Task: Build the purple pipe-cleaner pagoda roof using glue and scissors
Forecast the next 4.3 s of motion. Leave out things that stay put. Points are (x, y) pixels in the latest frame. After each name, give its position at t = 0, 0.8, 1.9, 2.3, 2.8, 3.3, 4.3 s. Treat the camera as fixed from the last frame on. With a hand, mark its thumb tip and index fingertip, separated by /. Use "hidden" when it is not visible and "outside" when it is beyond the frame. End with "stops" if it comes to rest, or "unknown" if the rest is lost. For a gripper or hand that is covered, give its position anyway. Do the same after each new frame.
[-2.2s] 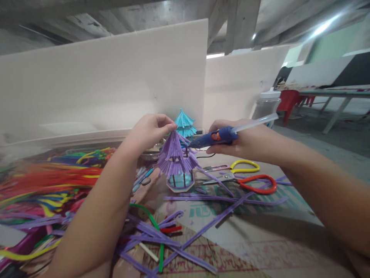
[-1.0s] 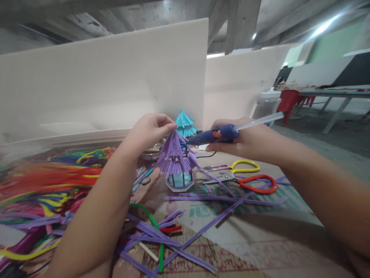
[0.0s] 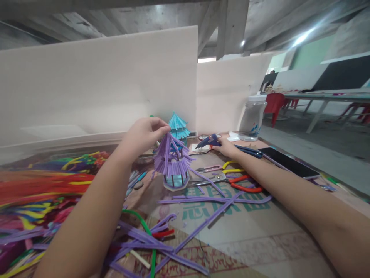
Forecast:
right hand: (212, 147)/(213, 144) (208, 159)/(213, 161) (182, 150)/(187, 153) (184, 159)/(189, 164) (185, 161)/(188, 164) (185, 161)/(188, 165) (179, 164)/(189, 165)

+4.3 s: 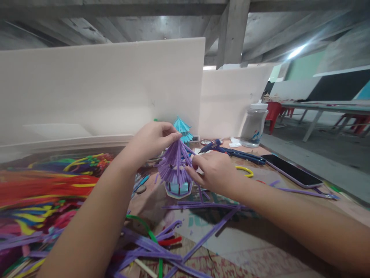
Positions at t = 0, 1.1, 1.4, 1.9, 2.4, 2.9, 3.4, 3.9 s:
left hand: (182, 135)/(176, 142) (182, 135)/(176, 143) (182, 135)/(176, 142) (181, 135)/(175, 143) (181, 136)/(175, 143) (183, 141)/(178, 142) stops
right hand: (187, 168)/(196, 170) (188, 170)/(195, 176) (185, 169)/(193, 176) (184, 167)/(194, 176) (184, 172)/(189, 181) (184, 169)/(190, 179) (184, 169)/(191, 179) (186, 165)/(194, 175)

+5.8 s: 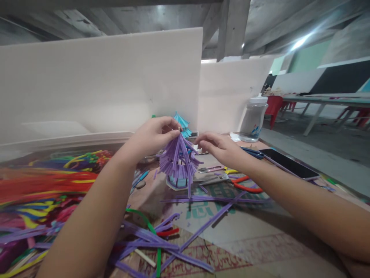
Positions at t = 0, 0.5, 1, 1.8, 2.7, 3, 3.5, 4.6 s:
purple pipe-cleaner pagoda: (179, 161) (178, 161) (191, 163) (192, 166) (191, 166) (191, 166) (191, 166) (187, 165)
left hand: (181, 133)/(180, 135) (177, 133)/(176, 134) (187, 133)/(187, 134) (191, 141)/(190, 139) (191, 140)/(191, 140) (191, 141)/(191, 139) (192, 139)/(194, 141) (186, 137)/(186, 138)
right hand: (198, 145)/(193, 146) (209, 187)/(208, 182) (207, 145)/(208, 149) (203, 152)/(197, 147) (204, 156)/(193, 153) (204, 157)/(192, 153) (206, 156)/(192, 149) (197, 167)/(202, 174)

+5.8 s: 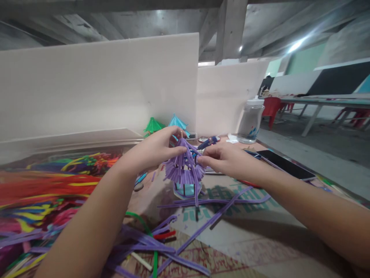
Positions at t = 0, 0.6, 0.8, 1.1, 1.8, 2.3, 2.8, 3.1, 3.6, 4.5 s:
left hand: (187, 149)/(186, 141) (187, 141)/(186, 142) (187, 142)/(186, 144) (187, 141)/(186, 144) (187, 136)/(185, 143) (185, 147)/(182, 126) (186, 161)/(187, 139) stops
right hand: (196, 161)/(208, 169) (200, 157)/(189, 148) (198, 159)/(189, 149) (201, 158)/(189, 148) (205, 151)/(197, 145) (206, 156)/(201, 146) (201, 166)/(193, 158) (200, 166)/(192, 160) stops

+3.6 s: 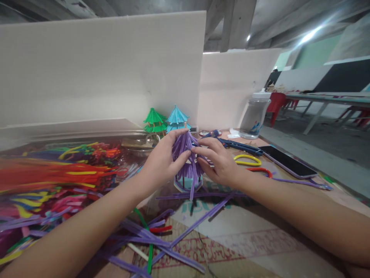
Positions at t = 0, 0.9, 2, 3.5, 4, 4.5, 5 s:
left hand: (189, 151)/(188, 132) (186, 151)/(189, 131) (184, 156)/(190, 136) (184, 151)/(185, 149) stops

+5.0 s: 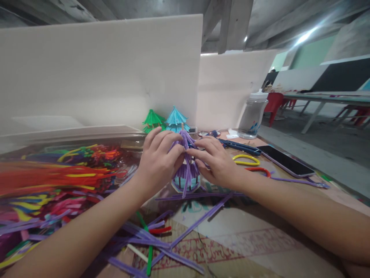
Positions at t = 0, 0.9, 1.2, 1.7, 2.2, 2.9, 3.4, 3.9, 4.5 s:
purple pipe-cleaner pagoda: (186, 162) (181, 170) (180, 170) (180, 168) (179, 168) (174, 165) (165, 164) stops
scissors with red and yellow handles: (243, 166) (243, 166) (243, 166) (243, 166) (243, 166) hidden hidden (242, 158) (229, 148)
left hand: (182, 152)/(184, 152) (182, 144)/(185, 138) (180, 142)/(185, 139) (180, 140)/(185, 135) (181, 139)/(183, 135) (171, 130)/(174, 135) (164, 126)/(166, 132) (164, 126)/(169, 128) (164, 155)/(175, 144)
right hand: (200, 162)/(186, 154) (200, 167)/(189, 158) (199, 169)/(186, 162) (199, 166)/(186, 158) (199, 164)/(185, 153) (203, 153)/(200, 152) unknown

